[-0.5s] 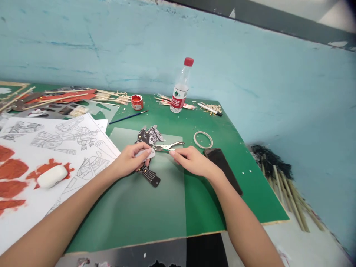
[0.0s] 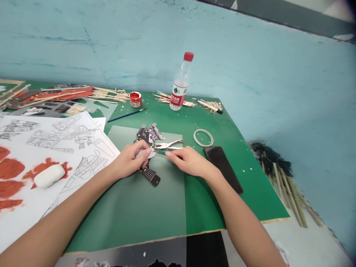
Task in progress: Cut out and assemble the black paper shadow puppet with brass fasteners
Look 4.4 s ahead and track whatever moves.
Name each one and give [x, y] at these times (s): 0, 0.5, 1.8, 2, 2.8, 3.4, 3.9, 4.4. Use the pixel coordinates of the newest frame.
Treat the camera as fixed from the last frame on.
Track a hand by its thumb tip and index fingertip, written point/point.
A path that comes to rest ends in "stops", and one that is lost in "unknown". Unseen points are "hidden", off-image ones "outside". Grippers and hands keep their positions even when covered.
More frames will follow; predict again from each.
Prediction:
black jointed paper shadow puppet: [146, 168] [146, 168] [146, 169] [146, 169] [146, 168] [146, 167] [147, 166] [136, 155]
green pen-shaped craft knife: [162, 154] [164, 154] [164, 154] [164, 154] [164, 153] [175, 140] [175, 139] [156, 138]
left hand: [153, 151]/[148, 156] [153, 151]/[147, 154] [152, 150]/[147, 153] [152, 150]/[147, 154] [152, 150]/[147, 152] [151, 148]/[148, 151] [153, 150]/[150, 153] [140, 137]/[139, 140]
right hand: [166, 154]/[180, 163] [167, 154]/[180, 164] [167, 154]/[178, 166] [167, 156]/[177, 166] [164, 156]/[179, 165] [164, 147]/[163, 151] [164, 145]/[161, 151] [156, 152]/[161, 140]

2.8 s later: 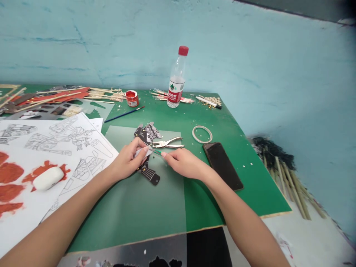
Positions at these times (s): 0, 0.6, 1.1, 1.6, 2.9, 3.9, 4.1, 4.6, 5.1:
black jointed paper shadow puppet: [145, 168] [144, 166] [145, 165] [135, 155] [136, 157] [131, 155] [133, 154] [134, 152] [130, 149]
green pen-shaped craft knife: [158, 152] [168, 138] [168, 137] [153, 136] [181, 225] [183, 172] [193, 166] stops
left hand: [149, 149]/[145, 152] [149, 147]/[146, 150] [151, 149]/[148, 152] [138, 136]/[137, 139] [140, 139]/[139, 142] [129, 128]/[130, 131] [136, 135]/[139, 131] [137, 134]/[139, 127] [117, 122]/[125, 121]
right hand: [162, 154]/[178, 163] [161, 145]/[161, 150] [161, 143]/[159, 149] [154, 151]/[159, 139] [194, 212]/[170, 188] [194, 175]/[190, 167] [179, 169]/[176, 163] [142, 140]/[143, 144] [134, 153]/[136, 149]

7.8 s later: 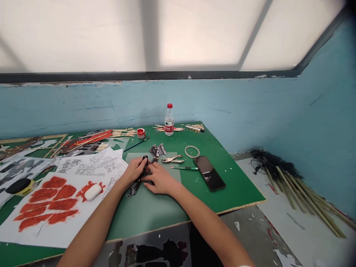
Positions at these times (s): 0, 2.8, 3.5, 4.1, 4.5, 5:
black jointed paper shadow puppet: [140, 178] [149, 177] [146, 175] stops
right hand: [144, 185]/[141, 180] [120, 230]/[113, 212] [138, 202]/[137, 196] [200, 135]/[202, 134] [195, 133]/[197, 131] [191, 130]/[189, 129]

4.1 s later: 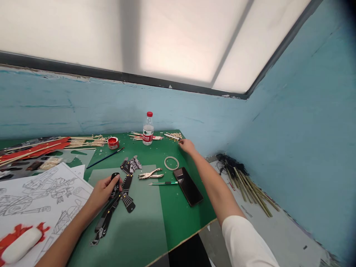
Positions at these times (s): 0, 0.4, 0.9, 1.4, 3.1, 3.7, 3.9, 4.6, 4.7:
black jointed paper shadow puppet: [117, 199] [118, 198] [116, 199] [115, 205] [125, 186] [126, 183] [125, 184] stops
black patterned puppet limb piece: hidden hidden hidden hidden [140, 173] [138, 191] [136, 205] [133, 212] [133, 212]
left hand: [121, 175]/[122, 182] [120, 175]/[121, 183] [119, 174]/[121, 180] [131, 184]/[132, 189] [121, 209]/[138, 200] [124, 199]/[131, 196] [122, 202]/[128, 198] [124, 201]/[129, 198] [125, 201]/[129, 198]
right hand: [178, 143]/[180, 142] [174, 141]/[175, 139] [170, 140]/[168, 138] [128, 180]/[132, 176] [145, 169]/[143, 167] [141, 179]/[140, 177] [136, 192]/[136, 190] [132, 200]/[135, 191] [132, 201]/[134, 191]

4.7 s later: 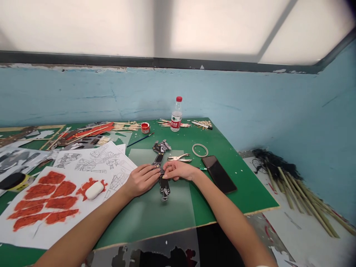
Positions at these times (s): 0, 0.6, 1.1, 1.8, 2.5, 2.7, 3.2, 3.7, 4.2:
black patterned puppet limb piece: [165, 187] [164, 186] [167, 185] [167, 183] [167, 186] [167, 187] [167, 182] [165, 181] [165, 167]
left hand: [158, 177]/[161, 175] [157, 177]/[162, 174] [157, 178]/[163, 176] [157, 178]/[161, 176] [156, 180]/[161, 177] [156, 179]/[161, 177] [157, 177]/[161, 174] [156, 176]/[161, 173] [154, 169]/[156, 168]
right hand: [164, 178]/[165, 171] [164, 176]/[164, 171] [164, 177]/[163, 174] [161, 176]/[164, 176] [161, 178]/[164, 177] [160, 179]/[164, 176] [159, 172]/[170, 176] [158, 170]/[166, 174] [161, 168]/[159, 168]

